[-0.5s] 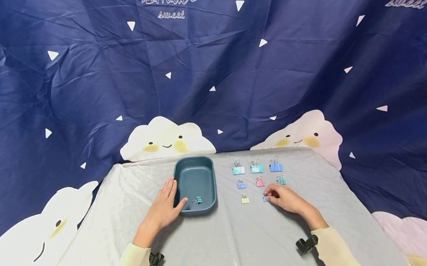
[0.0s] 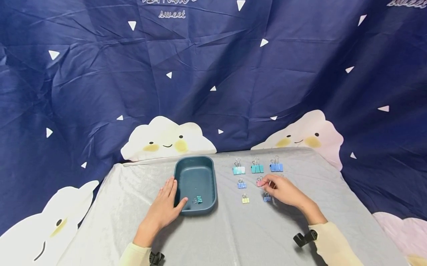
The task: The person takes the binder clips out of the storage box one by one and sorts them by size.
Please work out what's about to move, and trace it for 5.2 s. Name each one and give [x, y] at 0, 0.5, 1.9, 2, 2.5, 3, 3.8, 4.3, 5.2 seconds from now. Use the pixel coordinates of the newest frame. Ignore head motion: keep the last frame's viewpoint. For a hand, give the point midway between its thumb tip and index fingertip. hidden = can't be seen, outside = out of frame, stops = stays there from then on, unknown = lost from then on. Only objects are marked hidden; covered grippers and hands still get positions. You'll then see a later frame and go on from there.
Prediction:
small teal binder clip: [199, 199] [199, 199] [199, 199] [199, 199] [199, 199] [196, 201] [197, 198] [197, 198] [209, 188]
right hand: [267, 187] [251, 181] [209, 179] [207, 181] [199, 193] [202, 199] [203, 196] [202, 195] [213, 186]

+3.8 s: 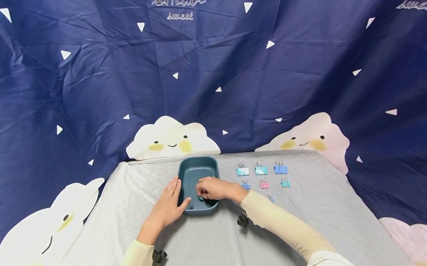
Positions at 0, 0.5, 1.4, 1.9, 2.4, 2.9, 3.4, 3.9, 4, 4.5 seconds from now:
small teal binder clip: [201, 198] [201, 198] [213, 188] [230, 181] [251, 179] [272, 183] [283, 188] [289, 197] [289, 198] hidden
right hand: [207, 196] [206, 195] [217, 186] [234, 180] [257, 178] [276, 182] [288, 187] [294, 195] [295, 197] unknown

